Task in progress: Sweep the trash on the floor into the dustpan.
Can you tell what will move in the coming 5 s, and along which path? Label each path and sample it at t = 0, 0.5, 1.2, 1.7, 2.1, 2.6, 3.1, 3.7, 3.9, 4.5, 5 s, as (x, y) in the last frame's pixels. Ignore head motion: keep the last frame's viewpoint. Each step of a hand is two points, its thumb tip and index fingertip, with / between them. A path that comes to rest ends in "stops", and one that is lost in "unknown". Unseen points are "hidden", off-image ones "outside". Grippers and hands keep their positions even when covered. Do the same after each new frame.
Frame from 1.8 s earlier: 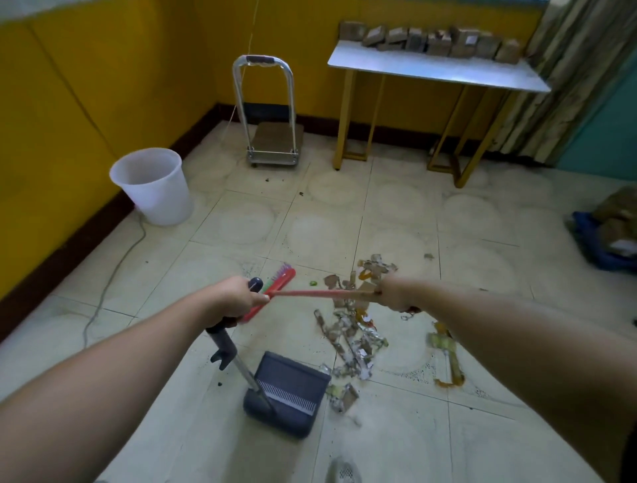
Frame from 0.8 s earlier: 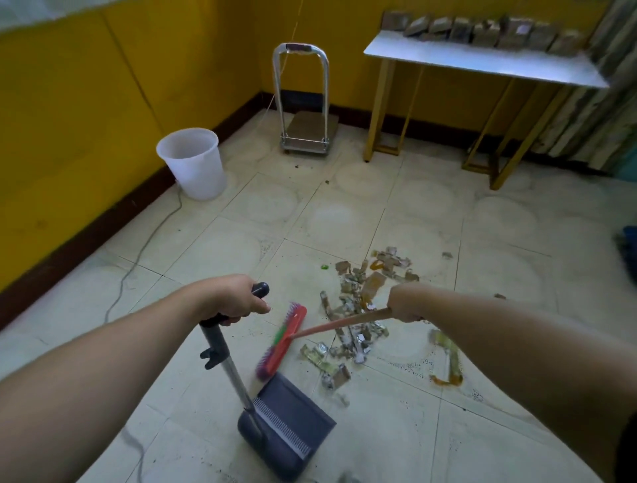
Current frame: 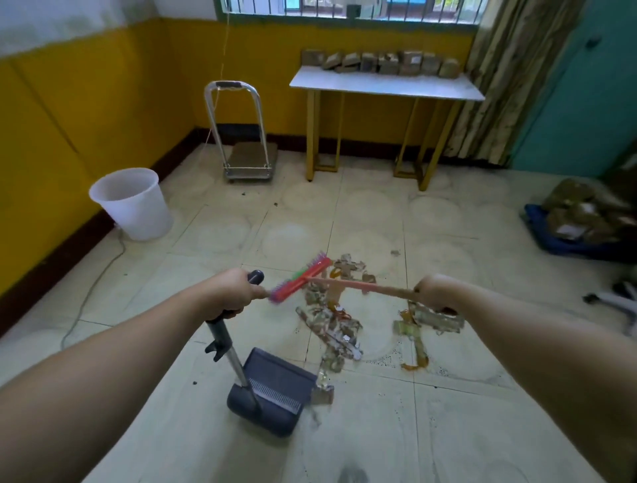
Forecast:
red broom with wooden handle: (303, 279) (400, 226) (496, 217) (546, 238) (536, 246) (462, 237) (462, 247) (375, 249) (367, 240) (338, 279) (318, 300)
dark gray long-handled dustpan: (271, 390) (367, 295) (442, 244) (501, 235) (500, 237) (428, 241) (379, 241) (317, 252) (294, 253) (264, 288) (218, 319)
pile of cardboard and wrapper scraps: (334, 317) (334, 317) (334, 317) (334, 317) (334, 317) (334, 317) (334, 317) (340, 257) (320, 233) (307, 262) (277, 272)
left hand: (266, 292)/(248, 295) (357, 227)/(345, 230) (455, 196)/(443, 195) (500, 194)/(490, 194) (492, 199)/(484, 199) (434, 199)/(426, 196) (383, 197)/(378, 193) (328, 206)/(320, 204) (311, 208)/(301, 206) (273, 233)/(262, 231) (243, 243)/(228, 238)
right hand: (424, 300)/(430, 302) (470, 271)/(467, 273) (530, 278)/(527, 274) (568, 270)/(564, 276) (545, 282)/(539, 286) (485, 263)/(475, 265) (465, 274)/(467, 277) (383, 273)/(377, 262) (374, 280)/(369, 274) (340, 300)/(338, 294) (325, 286)/(318, 285)

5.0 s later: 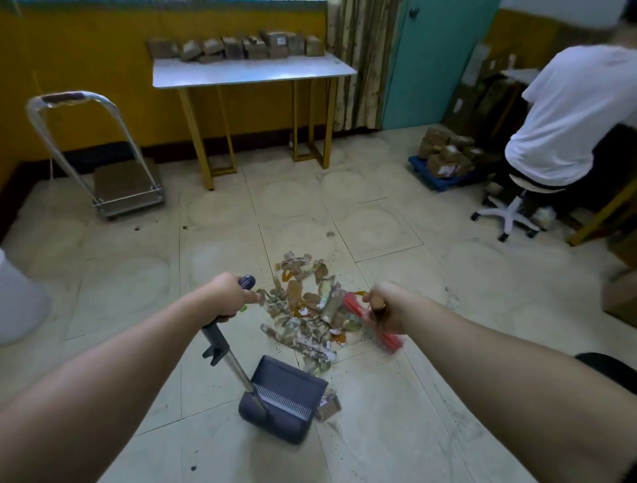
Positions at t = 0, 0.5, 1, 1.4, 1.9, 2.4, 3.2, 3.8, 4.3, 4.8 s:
red broom with wooden handle: (370, 321) (340, 379) (326, 427) (302, 439) (301, 365) (319, 292) (309, 240) (289, 167) (289, 180) (282, 199)
dark gray long-handled dustpan: (282, 398) (223, 413) (205, 433) (217, 438) (209, 412) (266, 333) (250, 290) (254, 213) (264, 212) (258, 246)
pile of cardboard and wrapper scraps: (309, 311) (274, 322) (283, 321) (283, 321) (283, 309) (304, 271) (279, 247) (301, 199) (308, 234) (299, 271)
left hand: (258, 297)/(240, 300) (204, 325)/(183, 328) (199, 338)/(179, 341) (181, 347)/(162, 351) (184, 321)/(165, 324) (230, 273)/(220, 272) (220, 214)/(210, 218) (231, 173)/(223, 174) (235, 171)/(227, 175) (237, 185)/(229, 188)
right hand: (370, 303)/(364, 306) (318, 318)/(315, 313) (304, 273)/(311, 275) (304, 273)/(310, 272) (303, 245)/(311, 246) (321, 203)/(328, 203) (295, 153)/(298, 149) (293, 140)/(295, 141) (299, 172)/(299, 180) (319, 211)/(317, 212)

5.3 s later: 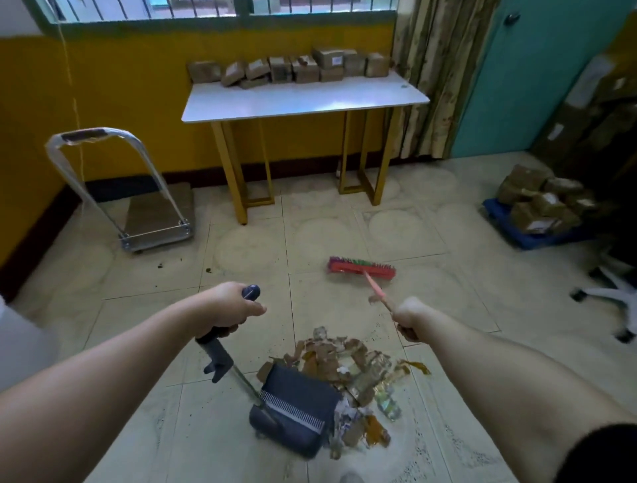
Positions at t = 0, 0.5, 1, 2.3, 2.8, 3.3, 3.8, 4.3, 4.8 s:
red broom with wooden handle: (364, 271) (381, 322) (370, 380) (185, 439) outside (310, 419) (339, 402) (305, 365) (270, 401)
dark gray long-handled dustpan: (294, 408) (294, 402) outside outside outside outside outside outside outside
pile of cardboard and wrapper scraps: (348, 383) (348, 383) (348, 383) (348, 383) (308, 426) outside (301, 459) (289, 434) (275, 469)
left hand: (264, 309)/(251, 313) (285, 303)/(273, 305) (247, 391)/(230, 393) outside outside outside (184, 457)/(166, 467) (193, 416)/(171, 426) (208, 408)/(193, 414)
right hand: (400, 316)/(396, 316) (421, 366)/(400, 360) outside outside outside outside outside (329, 456)/(333, 444) outside

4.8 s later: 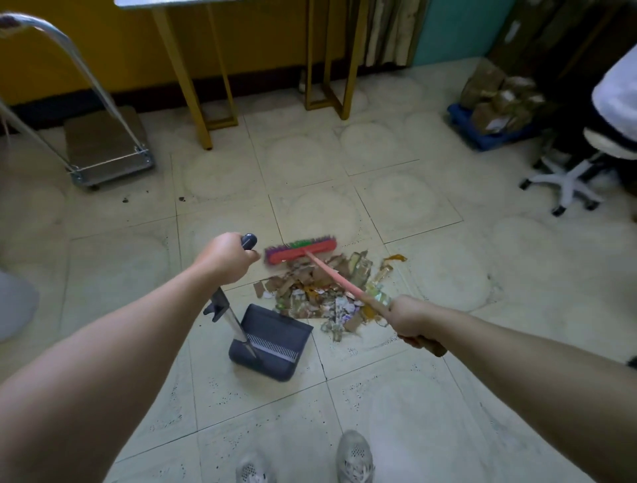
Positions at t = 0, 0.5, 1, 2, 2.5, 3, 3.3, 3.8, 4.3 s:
red broom with wooden handle: (304, 251) (270, 274) (290, 261) (328, 245) (338, 287) (287, 275) (260, 247) (241, 305) (263, 261)
dark gray long-handled dustpan: (270, 343) (264, 344) (260, 357) (256, 357) (255, 358) (252, 371) (260, 366) (272, 357) (265, 360)
pile of cardboard and wrapper scraps: (323, 291) (324, 291) (322, 312) (322, 312) (312, 319) (299, 334) (296, 330) (307, 326) (307, 323)
left hand: (256, 251)/(245, 257) (254, 255)/(241, 261) (261, 264)/(251, 272) (257, 267)/(246, 270) (256, 262)/(246, 267) (259, 273)/(245, 281) (263, 270)/(256, 280) (259, 266)/(248, 277) (257, 266)/(247, 279)
right hand: (388, 314)/(394, 331) (378, 330)/(363, 306) (409, 332)/(409, 343) (381, 328)/(372, 332) (377, 371)/(364, 368) (373, 359)/(368, 365) (329, 323)/(329, 317) (343, 321)/(332, 313) (371, 322)/(367, 318)

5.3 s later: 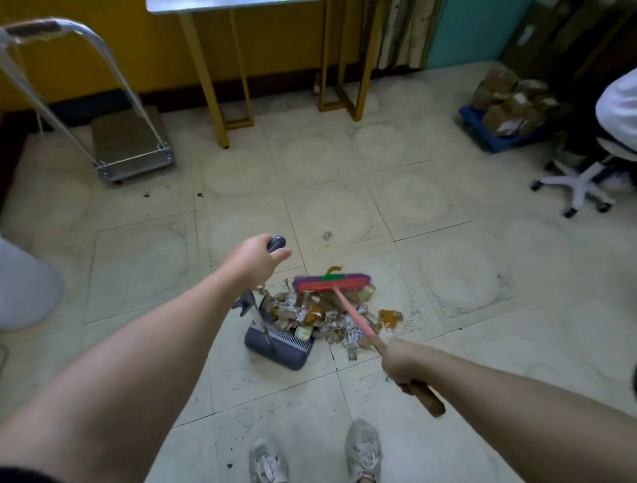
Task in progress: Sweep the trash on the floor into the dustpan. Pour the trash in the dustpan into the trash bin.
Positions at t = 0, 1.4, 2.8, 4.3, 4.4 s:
red broom with wooden handle: (333, 285) (323, 281) outside outside outside
dark gray long-handled dustpan: (280, 339) (296, 337) outside outside outside
pile of cardboard and wrapper scraps: (323, 314) (327, 315) outside outside outside
left hand: (291, 249)/(280, 256) (237, 232)/(223, 242) outside outside outside
right hand: (399, 364)/(389, 352) (434, 343)/(415, 333) outside outside outside

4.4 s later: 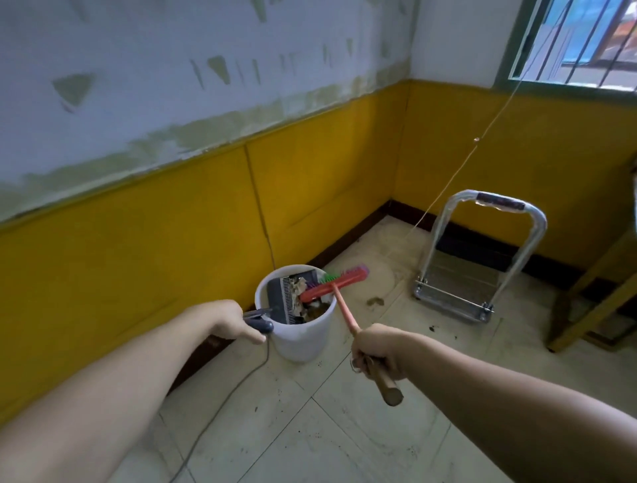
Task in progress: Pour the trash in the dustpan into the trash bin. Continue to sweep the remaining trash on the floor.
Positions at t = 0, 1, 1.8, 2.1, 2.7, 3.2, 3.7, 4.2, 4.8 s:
red broom with wooden handle: (333, 285) (321, 266) (338, 294) (328, 301) (402, 289) (455, 275) (411, 289) (398, 263) (399, 310)
dark gray long-handled dustpan: (287, 298) (281, 298) (278, 299) (266, 315) (328, 277) (421, 340) (373, 390) (367, 379) (368, 406)
pile of cardboard and wrapper scraps: (307, 298) (308, 319) (291, 336) (309, 321) stops
left hand: (269, 329)/(237, 335) (249, 320)/(255, 324) (240, 353)/(242, 350) (221, 355)/(228, 365) (277, 284)/(282, 285) (351, 316)/(354, 322) (348, 310)/(353, 326) (341, 310)/(344, 306) (351, 328)/(339, 333)
right hand: (359, 361)/(354, 360) (406, 351)/(404, 346) (439, 409)/(434, 395) (440, 427)/(433, 409) (488, 377)/(491, 383) (521, 344)/(520, 338) (466, 364)/(465, 370) (430, 321)/(431, 328) (434, 377)/(434, 391)

